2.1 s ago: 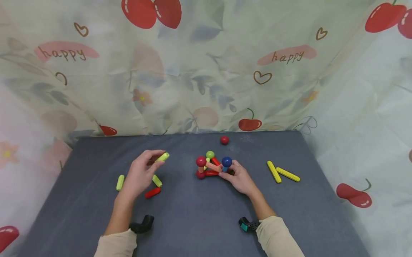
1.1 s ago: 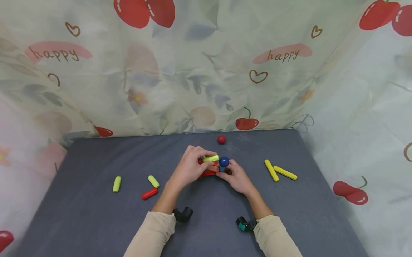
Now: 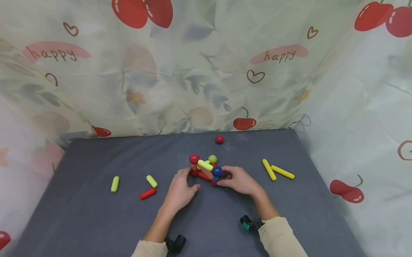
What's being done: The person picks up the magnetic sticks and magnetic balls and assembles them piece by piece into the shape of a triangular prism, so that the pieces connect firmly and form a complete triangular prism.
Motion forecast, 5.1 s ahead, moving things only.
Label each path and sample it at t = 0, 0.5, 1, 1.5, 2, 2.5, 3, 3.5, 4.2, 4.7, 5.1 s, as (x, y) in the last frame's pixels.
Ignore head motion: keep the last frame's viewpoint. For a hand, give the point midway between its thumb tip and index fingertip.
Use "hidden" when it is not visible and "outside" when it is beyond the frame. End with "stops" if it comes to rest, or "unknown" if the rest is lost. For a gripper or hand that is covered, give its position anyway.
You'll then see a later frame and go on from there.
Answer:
magnetic stick-and-ball structure: (206, 170) (212, 171) (209, 166) (206, 162) (202, 159) stops
short lime magnetic stick: (205, 165) (207, 164) (208, 153) (206, 149) (202, 146) stops
short lime magnetic stick: (151, 181) (151, 181) (151, 181) (151, 181) (158, 178) (192, 167) (202, 173) stops
red magnetic ball: (220, 139) (220, 139) (220, 139) (220, 139) (220, 139) (220, 139) (220, 139) (220, 139) (220, 142) (234, 142) (209, 160)
left hand: (197, 175) (207, 173) (196, 165) (159, 169) (159, 175) (193, 166) (204, 172) (189, 160) (193, 156) stops
right hand: (216, 176) (220, 171) (221, 166) (213, 159) (209, 157) (209, 157) (209, 157) (219, 150) (219, 142) (231, 143) (210, 161)

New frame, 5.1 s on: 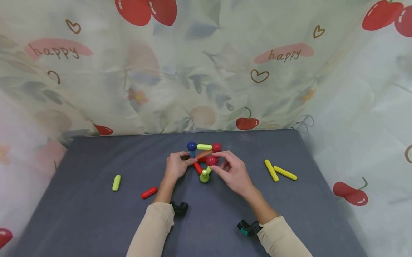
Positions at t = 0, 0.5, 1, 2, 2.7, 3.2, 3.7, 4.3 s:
short lime magnetic stick: (204, 173) (208, 173) (211, 174) (221, 167) stops
red magnetic ball: (212, 161) (206, 168) (213, 168) (223, 161) stops
long yellow magnetic stick: (272, 171) (272, 171) (272, 171) (272, 171) (237, 146) (209, 148) (207, 164) (209, 167)
left hand: (195, 156) (195, 156) (194, 160) (199, 172) stops
right hand: (212, 161) (206, 168) (222, 166) (252, 167) (234, 144) (209, 147) (206, 162) (211, 161)

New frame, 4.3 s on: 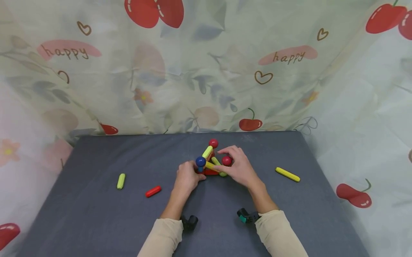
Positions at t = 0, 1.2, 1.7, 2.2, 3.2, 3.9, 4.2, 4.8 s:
short lime magnetic stick: (224, 167) (224, 167) (224, 167) (224, 167) (224, 167) (210, 175) (206, 174) (197, 169)
red magnetic ball: (227, 161) (227, 161) (227, 161) (227, 161) (227, 161) (212, 167) (205, 170) (196, 163)
long yellow magnetic stick: (213, 167) (214, 168) (214, 168) (214, 168) (214, 168) (201, 167) (198, 162) hidden
short red magnetic stick: (153, 191) (154, 191) (189, 153) (213, 159) (214, 161) (201, 160) (201, 159) (200, 151)
left hand: (203, 171) (157, 189) (191, 156) (214, 160) (214, 160) (199, 170) (203, 167) (200, 169)
right hand: (215, 161) (219, 168) (218, 168) (219, 169) (220, 170) (215, 178) (216, 179) (269, 166)

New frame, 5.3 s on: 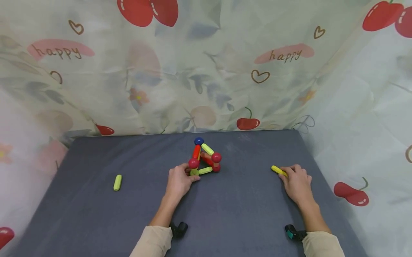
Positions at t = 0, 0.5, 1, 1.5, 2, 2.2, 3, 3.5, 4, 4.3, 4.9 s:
short lime magnetic stick: (117, 182) (117, 182) (117, 182) (117, 182) (117, 182) (117, 182) (117, 182) (117, 182) (118, 181) (127, 169) (189, 150)
long yellow magnetic stick: (280, 171) (242, 143) (209, 147) (206, 161) (204, 165) stops
left hand: (197, 170) (197, 171) (197, 171) (197, 171) (197, 171) (197, 172) (192, 167) (130, 168) (121, 178) (131, 167) (193, 149)
right hand: (276, 169) (239, 145) (207, 146) (204, 161) (203, 164) (203, 162) (214, 168) stops

